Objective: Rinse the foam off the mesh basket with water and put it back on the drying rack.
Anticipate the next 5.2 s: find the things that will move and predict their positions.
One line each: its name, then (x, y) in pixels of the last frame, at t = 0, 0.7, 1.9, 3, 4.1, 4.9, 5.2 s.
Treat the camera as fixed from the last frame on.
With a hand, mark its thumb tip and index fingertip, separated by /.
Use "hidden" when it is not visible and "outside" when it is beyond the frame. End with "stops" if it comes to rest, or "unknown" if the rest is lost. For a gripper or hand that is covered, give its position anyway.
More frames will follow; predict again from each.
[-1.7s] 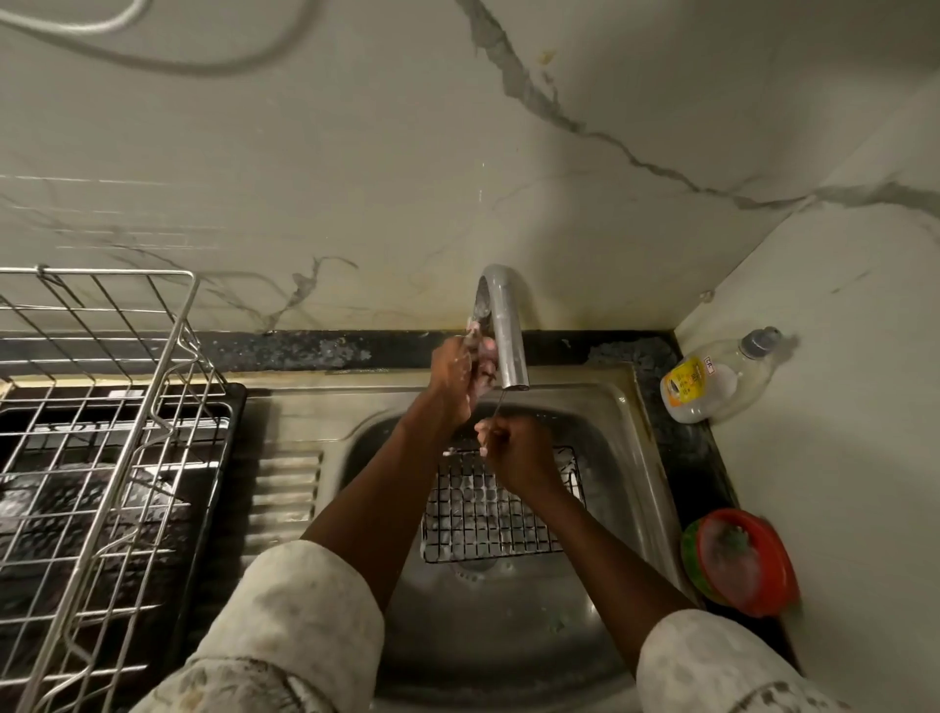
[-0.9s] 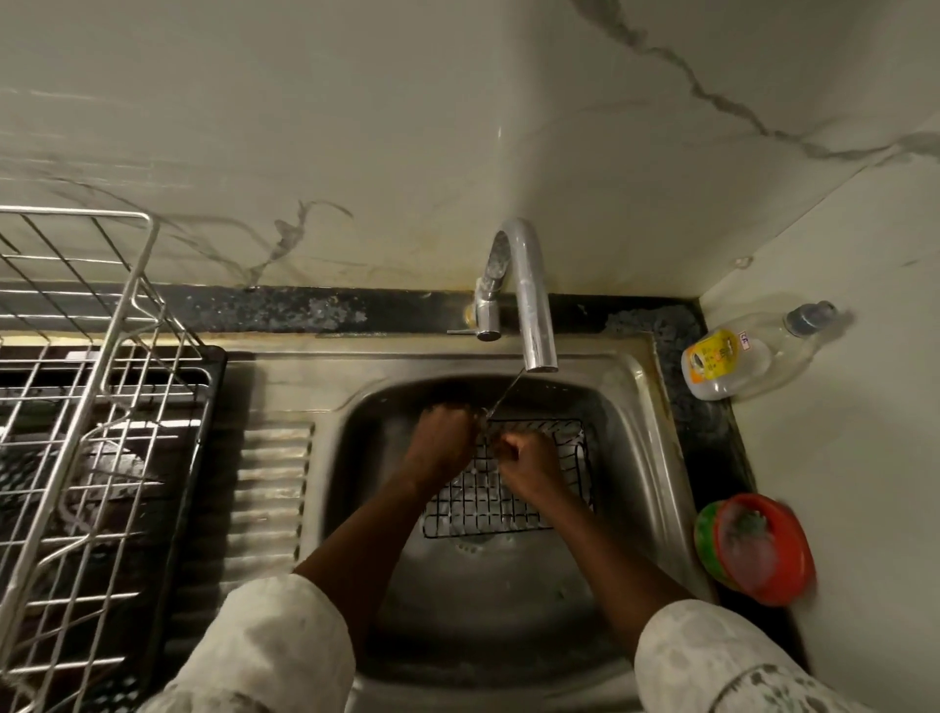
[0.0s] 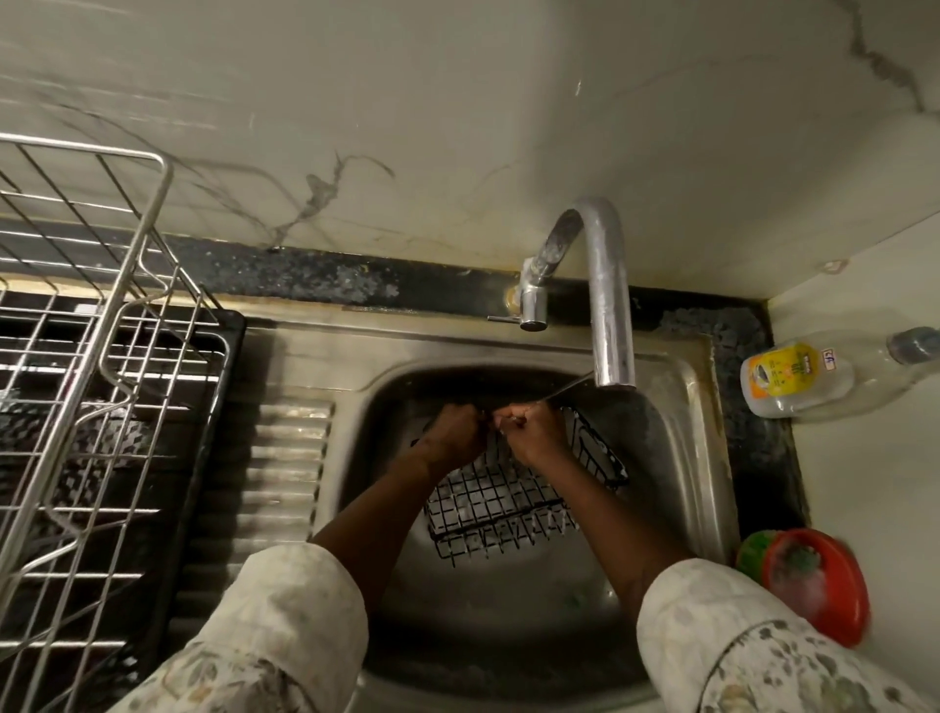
black wire mesh basket: (514, 482) (497, 494) (515, 527) (496, 517) (500, 515) (521, 520) (538, 512)
left hand: (483, 429)/(486, 432) (463, 448)/(457, 459) (472, 442)/(465, 457) (455, 432)/(442, 418) (424, 432)/(421, 442) (491, 430)/(489, 426) (487, 426)/(482, 425)
right hand: (500, 418)/(495, 420) (547, 431)/(560, 411) (517, 403)/(501, 395) (531, 428)/(508, 418) (507, 436)/(512, 436) (518, 433)/(516, 429) (501, 429)/(505, 435)

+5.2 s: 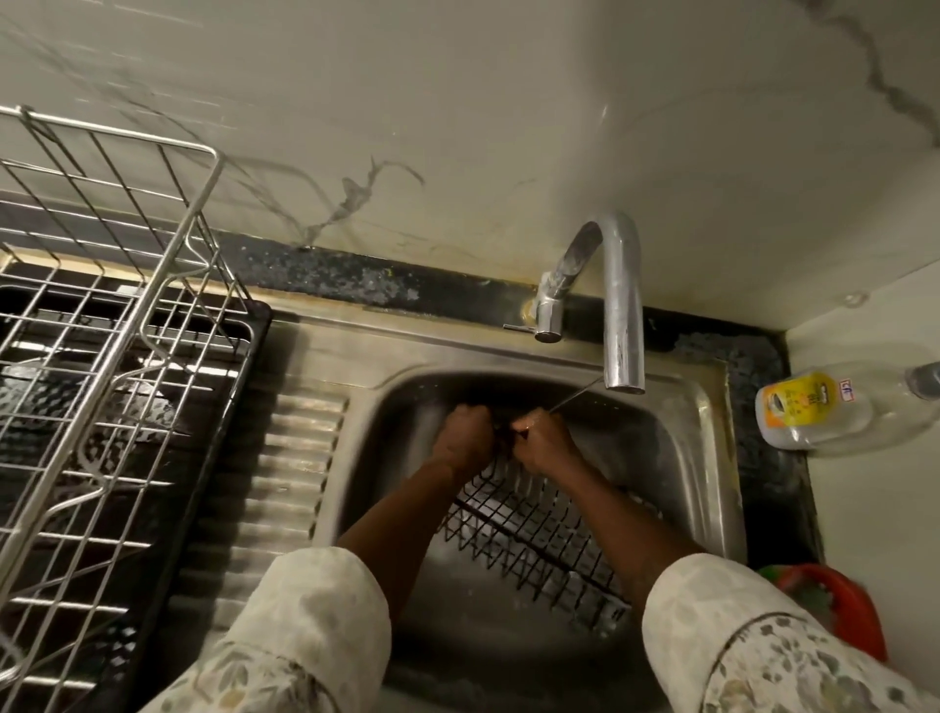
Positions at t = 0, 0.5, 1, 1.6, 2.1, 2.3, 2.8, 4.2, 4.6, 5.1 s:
black wire mesh basket: (540, 526) (537, 503) (537, 495) (548, 492) (553, 493) (558, 492) (536, 483) (519, 497) (525, 494) (539, 497)
left hand: (495, 436)/(490, 435) (464, 422)/(461, 423) (453, 432)/(458, 436) (473, 420)/(475, 430) (486, 422)/(488, 425) (490, 423)/(493, 419) (466, 413)/(469, 416) (488, 439)/(485, 444) (502, 436)/(496, 439) (516, 433)/(514, 429)
right hand: (509, 441)/(512, 447) (502, 439)/(493, 439) (515, 438)/(514, 439) (533, 429)/(529, 423) (542, 431)/(541, 425) (545, 426)/(545, 420) (522, 421)/(518, 418) (512, 433)/(503, 427) (517, 442)/(513, 426) (545, 447)/(534, 427)

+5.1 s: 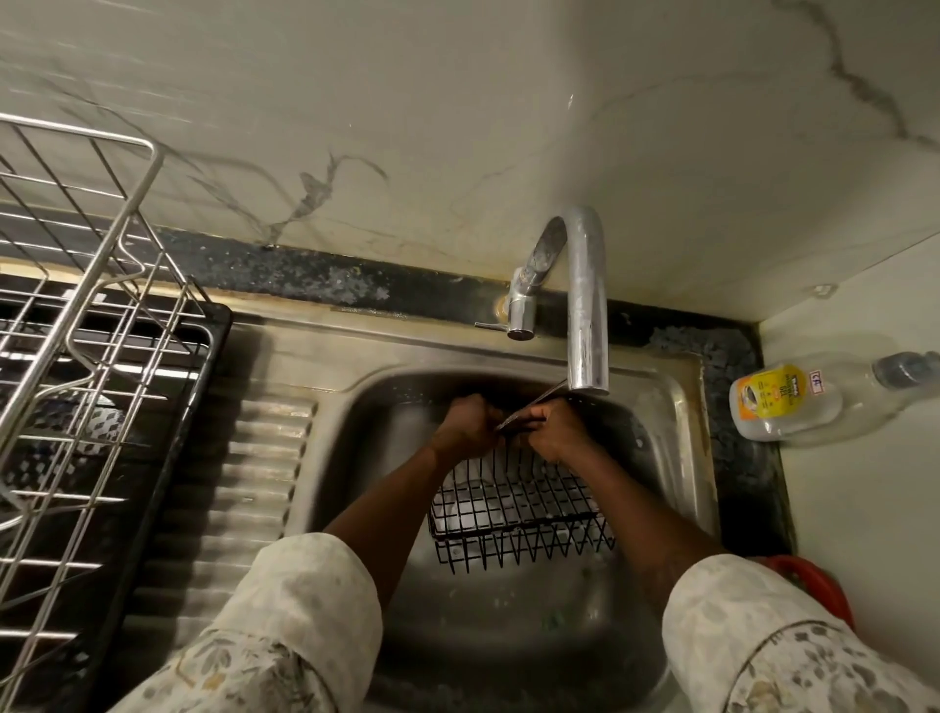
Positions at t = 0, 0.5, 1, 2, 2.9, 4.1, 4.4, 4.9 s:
black wire mesh basket: (519, 495) (477, 491) (470, 490) (475, 511) (459, 519) (465, 539) (466, 538) (497, 539)
left hand: (494, 432)/(492, 428) (474, 426)/(466, 418) (447, 426)/(445, 422) (490, 431)/(473, 427) (467, 439)/(466, 437) (471, 439)/(470, 439) (466, 432)/(462, 433) (479, 421)/(471, 420)
right hand: (523, 445)/(513, 425) (481, 430)/(462, 425) (497, 431)/(487, 418) (503, 440)/(492, 433) (510, 421)/(506, 418) (503, 443)/(494, 441) (490, 434)/(485, 436) (493, 434)/(486, 439)

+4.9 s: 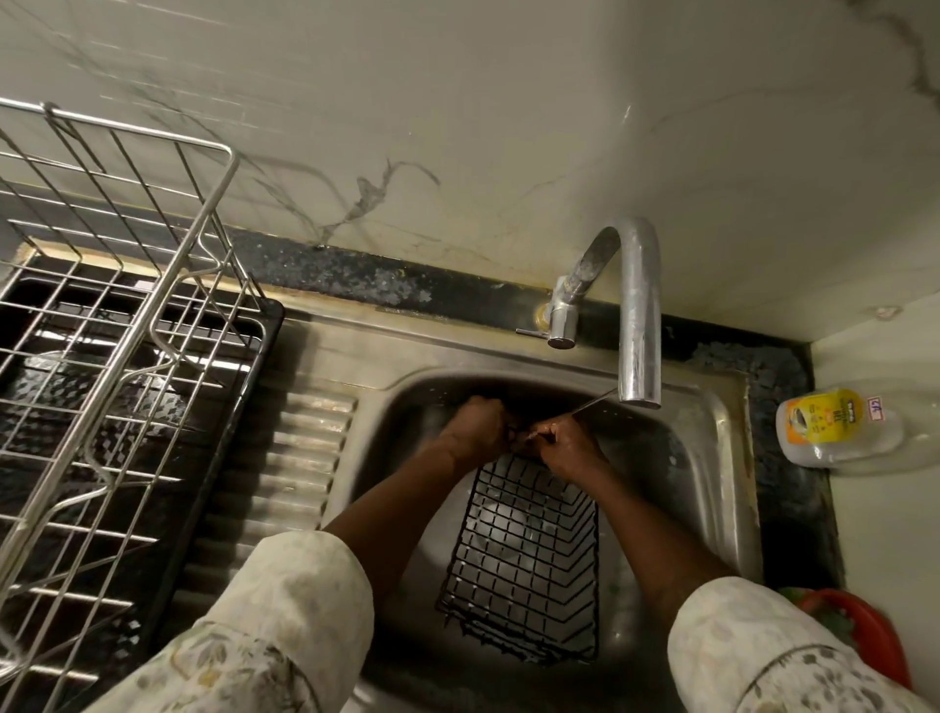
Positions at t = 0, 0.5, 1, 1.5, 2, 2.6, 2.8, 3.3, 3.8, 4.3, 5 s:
black wire mesh basket: (524, 547) (544, 530) (528, 526) (533, 538) (539, 545) (531, 535) (528, 534) (533, 530) (542, 535) (538, 539) (549, 554)
left hand: (512, 427)/(504, 426) (500, 421)/(495, 414) (472, 419)/(465, 420) (485, 434)/(476, 435) (506, 442)/(497, 436) (506, 431)/(496, 429) (505, 428)/(498, 426) (516, 421)/(508, 424) (521, 426)/(513, 430) (506, 435)/(498, 443) (515, 439)/(515, 437)
right hand: (524, 442)/(517, 445) (548, 434)/(531, 427) (546, 431)/(534, 427) (550, 448)/(536, 437) (545, 440)/(535, 431) (528, 431)/(525, 429) (528, 428)/(528, 429) (540, 424)/(537, 422) (545, 425)/(541, 417) (539, 436)/(536, 422) (538, 453)/(535, 451)

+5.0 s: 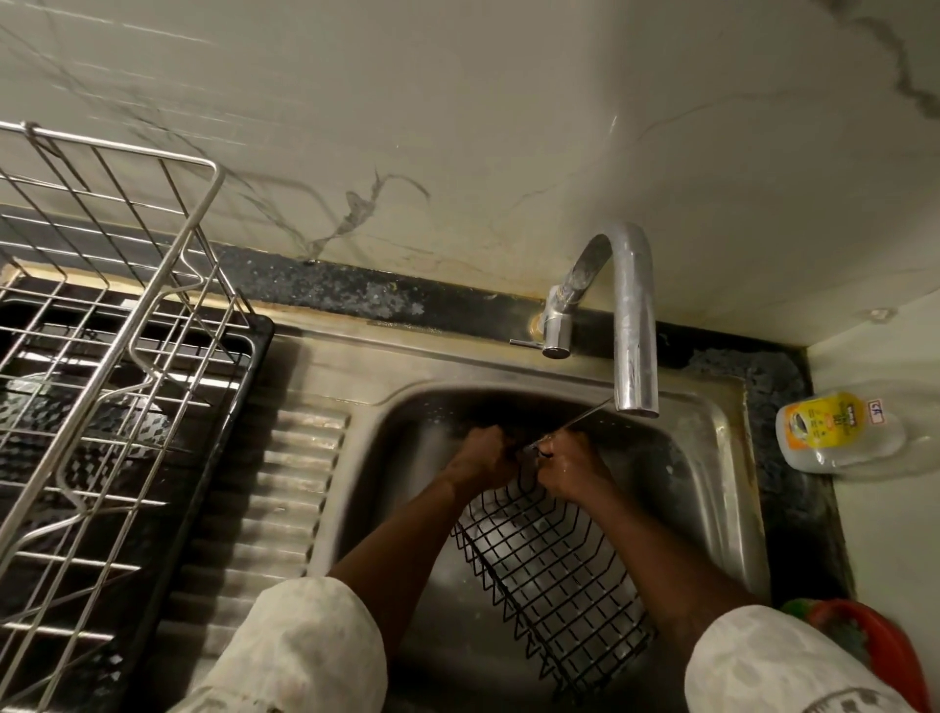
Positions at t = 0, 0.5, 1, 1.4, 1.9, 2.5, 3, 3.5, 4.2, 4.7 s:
black wire mesh basket: (551, 570) (552, 574) (554, 530) (547, 532) (530, 519) (512, 518) (491, 525) (486, 536) (488, 544) (485, 574)
left hand: (513, 451)/(512, 450) (517, 457)/(510, 464) (489, 447)/(483, 469) (491, 445)/(482, 454) (475, 449)/(475, 455) (505, 448)/(507, 449) (492, 451)/(494, 452) (491, 463)/(487, 461) (513, 451)/(517, 449) (510, 469)/(499, 478)
right hand: (536, 465)/(534, 463) (527, 474)/(518, 470) (521, 451)/(510, 447) (518, 456)/(502, 451) (528, 457)/(517, 450) (525, 449)/(519, 435) (518, 450)/(525, 444) (535, 456)/(533, 444) (530, 453)/(532, 445) (518, 484)/(514, 477)

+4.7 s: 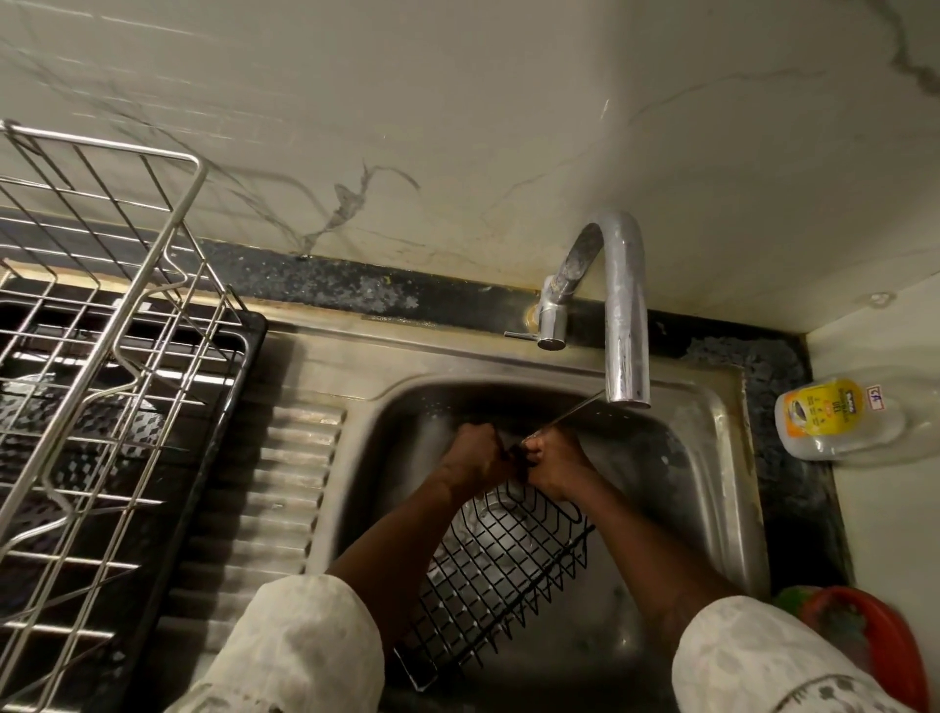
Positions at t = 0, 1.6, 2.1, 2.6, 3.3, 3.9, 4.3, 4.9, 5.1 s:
black wire mesh basket: (485, 566) (538, 520) (537, 481) (529, 455) (583, 472) (554, 468) (567, 480) (570, 475) (575, 468)
left hand: (508, 462)/(498, 471) (466, 416)/(456, 425) (460, 431)/(458, 437) (466, 403)/(468, 414) (603, 376)/(588, 406) (567, 394)/(568, 395) (547, 398)/(558, 420) (556, 373)/(557, 413) (544, 362)/(549, 388)
right hand: (516, 476)/(513, 469) (515, 416)/(499, 418) (540, 405)/(545, 418) (512, 387)/(549, 411) (625, 367)/(618, 430) (565, 368)/(579, 392) (587, 376)/(597, 428) (595, 364)/(599, 393) (557, 406)/(560, 393)

